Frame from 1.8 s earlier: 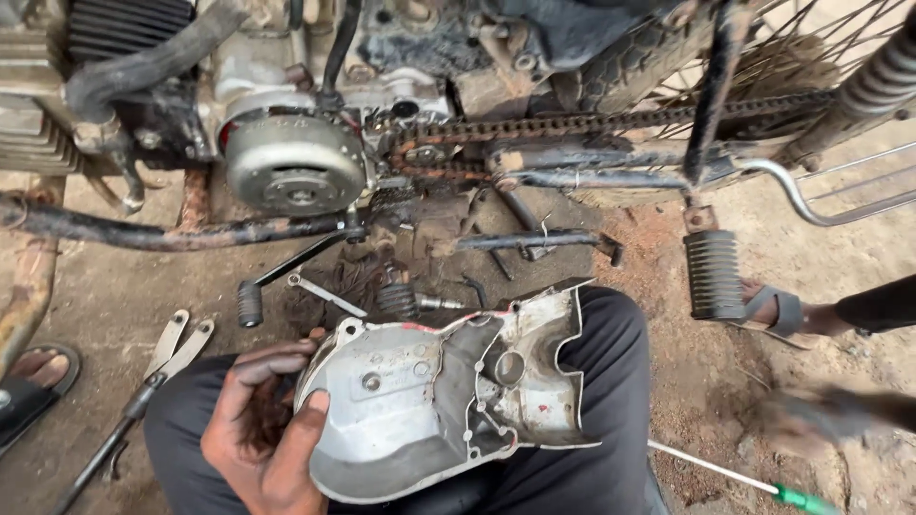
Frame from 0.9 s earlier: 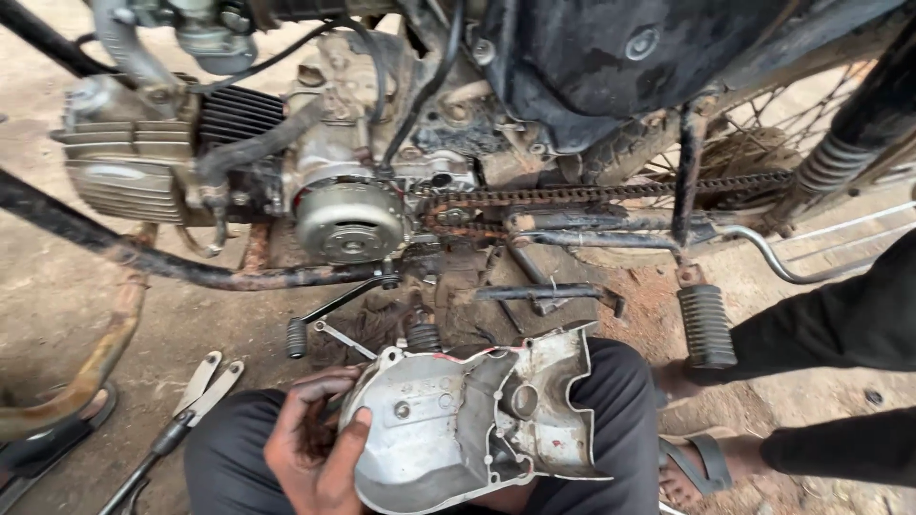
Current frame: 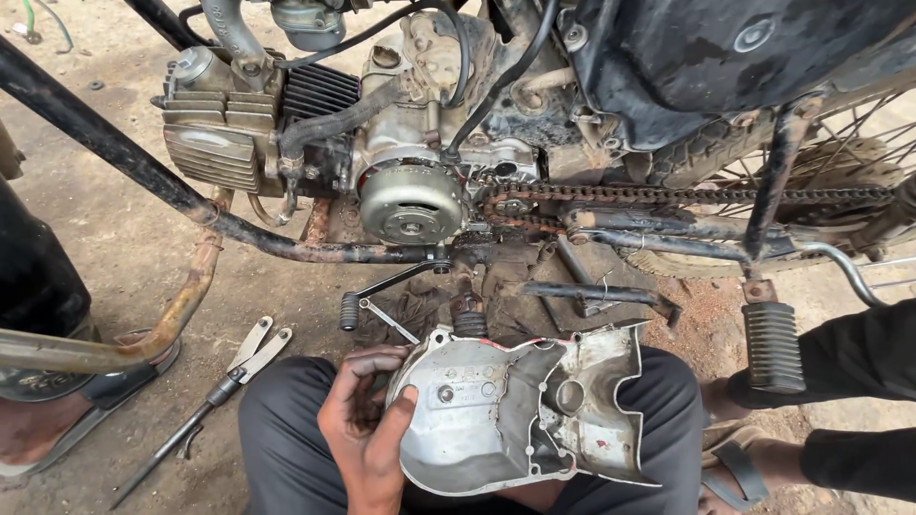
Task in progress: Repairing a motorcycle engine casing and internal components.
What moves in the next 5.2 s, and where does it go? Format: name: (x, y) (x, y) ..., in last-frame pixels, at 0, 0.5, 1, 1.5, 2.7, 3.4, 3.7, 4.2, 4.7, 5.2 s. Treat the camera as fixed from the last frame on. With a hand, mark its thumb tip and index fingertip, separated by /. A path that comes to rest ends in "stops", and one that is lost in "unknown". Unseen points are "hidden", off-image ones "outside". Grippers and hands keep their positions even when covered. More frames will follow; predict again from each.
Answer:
silver metal engine side cover: (512, 409) (516, 404) (513, 403) (516, 409) (516, 404) (513, 403) (506, 405) (502, 403) stops
left hand: (409, 390)/(394, 365) (411, 390)/(394, 364) (403, 398)/(387, 371) (414, 410)/(398, 385) (419, 412)/(402, 396) (418, 410)/(402, 395) (419, 414)/(402, 391) (428, 413)/(408, 391) stops
right hand: (686, 436)/(664, 463) (680, 477)/outside (672, 475)/(659, 488) (560, 350)/(554, 326) (561, 352)/(569, 322) (556, 350)/(560, 321) (535, 360)/(534, 338) (502, 360)/(504, 337) (501, 355)/(520, 335) (504, 353)/(524, 336)

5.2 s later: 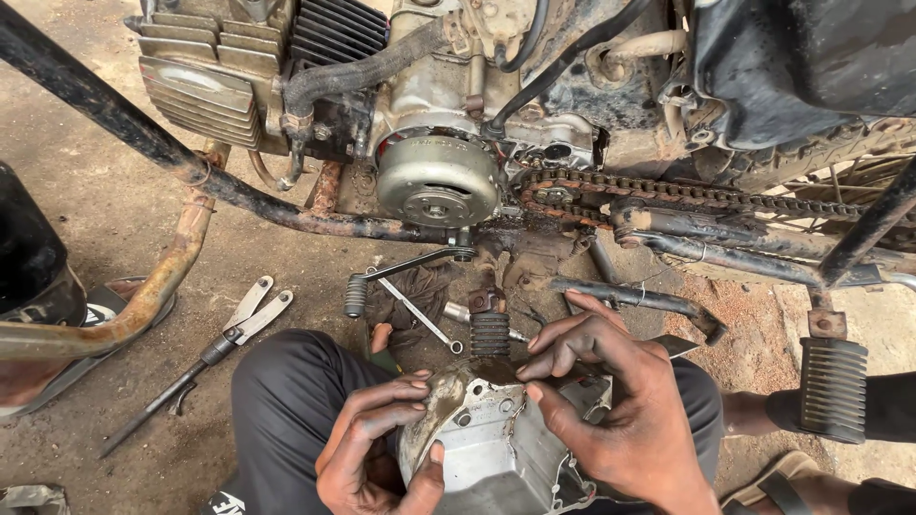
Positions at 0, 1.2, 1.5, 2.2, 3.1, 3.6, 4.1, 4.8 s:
silver metal engine side cover: (520, 443) (517, 442) (518, 442) (527, 440) (529, 405) (522, 393) (544, 442) (542, 439)
left hand: (438, 440)/(418, 413) (444, 442)/(422, 412) (444, 439)/(424, 412) (442, 443)/(425, 413) (464, 439)/(443, 410) (466, 419)/(446, 399) (451, 446)/(436, 416) (451, 438)/(432, 414)
right hand: (536, 387)/(565, 376) (540, 402)/(551, 392) (540, 430)/(548, 402) (582, 364)/(624, 361) (572, 361)/(592, 368) (598, 322)/(620, 333) (627, 369)/(657, 344) (571, 400)/(595, 372)

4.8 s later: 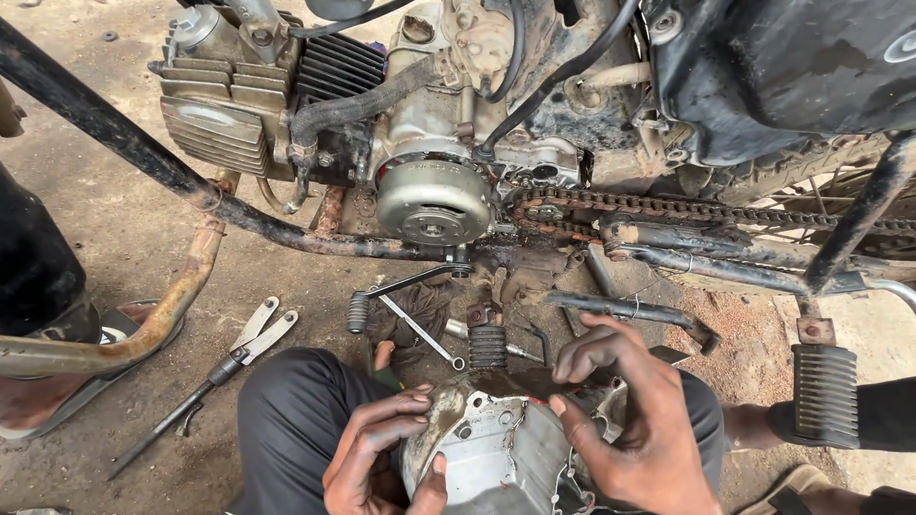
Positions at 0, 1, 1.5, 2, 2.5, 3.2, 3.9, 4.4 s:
silver metal engine side cover: (527, 446) (528, 451) (532, 453) (530, 449) (528, 449) (543, 454) (558, 501) (583, 491)
left hand: (441, 447)/(422, 423) (431, 449)/(414, 433) (445, 466)/(429, 445) (434, 470)/(429, 446) (425, 469)/(431, 444) (448, 450)/(431, 422) (439, 461)/(450, 420) (467, 479)/(469, 416)
right hand: (554, 407)/(574, 379) (635, 424)/(670, 419) (563, 414)/(591, 424) (555, 416)/(591, 422) (561, 415)/(598, 417) (550, 407)/(576, 400) (530, 436)/(541, 424) (555, 431)/(561, 421)

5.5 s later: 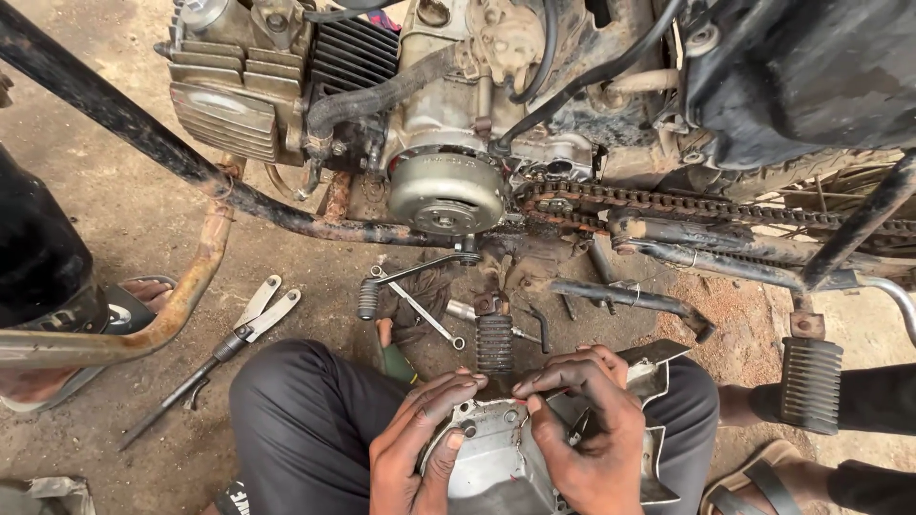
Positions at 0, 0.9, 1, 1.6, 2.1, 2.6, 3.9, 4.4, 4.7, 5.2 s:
silver metal engine side cover: (530, 446) (529, 441) (528, 441) (535, 442) (527, 447) (521, 455) hidden hidden hidden outside
left hand: (464, 424)/(469, 386) (463, 425)/(472, 388) (464, 426)/(473, 389) (461, 431)/(469, 395) (465, 432)/(473, 397) (459, 432)/(469, 398) outside/(641, 472) (479, 403)/(484, 389) (418, 305)/(415, 290) (418, 265)/(406, 243)
right hand: (530, 401)/(535, 391) (521, 406)/(550, 402) (523, 404)/(554, 409) (537, 405)/(584, 432) (534, 405)/(564, 396) (536, 413)/(560, 406) unknown

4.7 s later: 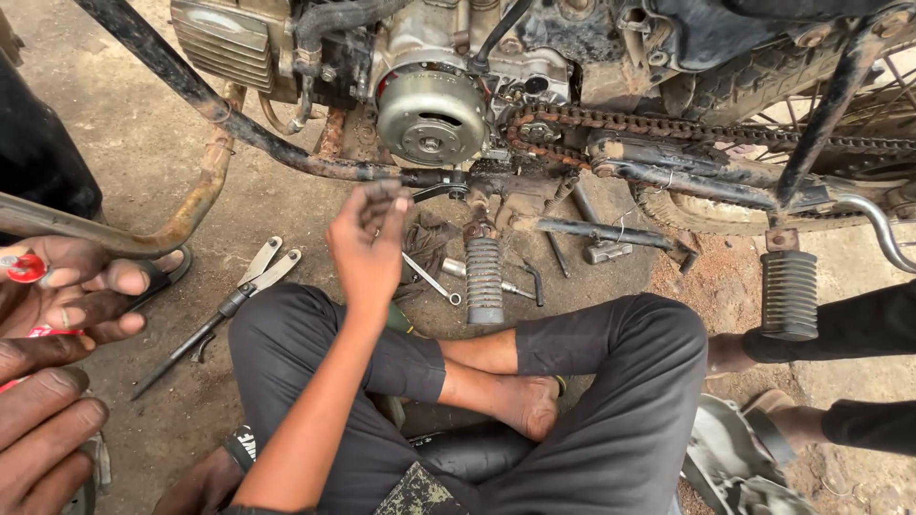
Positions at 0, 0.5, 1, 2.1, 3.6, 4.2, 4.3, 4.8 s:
silver metal engine side cover: hidden (720, 472) (697, 428) (723, 436) stops
left hand: (402, 202)/(399, 187) (405, 174)/(393, 152) (405, 155)/(394, 132) (421, 162)/(420, 147) (440, 158)/(430, 125) (423, 172)/(410, 172) (423, 174)/(409, 172) (421, 193)/(425, 183)

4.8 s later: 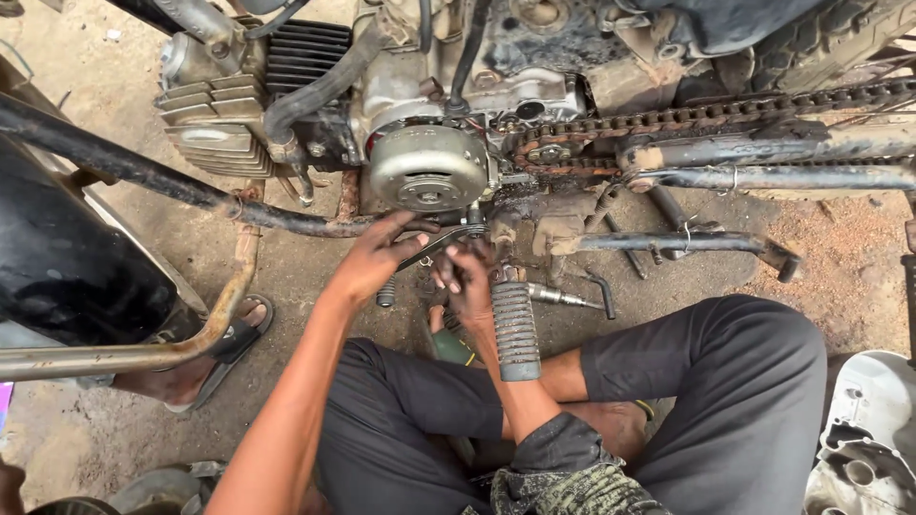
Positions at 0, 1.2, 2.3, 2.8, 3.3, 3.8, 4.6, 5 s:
left hand: (427, 242)/(433, 227) (456, 275)/(425, 213) (413, 229)/(425, 213) unknown
right hand: (456, 243)/(458, 267) (502, 327)/(495, 305) (555, 388)/(552, 366) outside/(712, 500) outside (514, 311)/(514, 300) (486, 233)/(491, 172) (507, 279)/(513, 225)

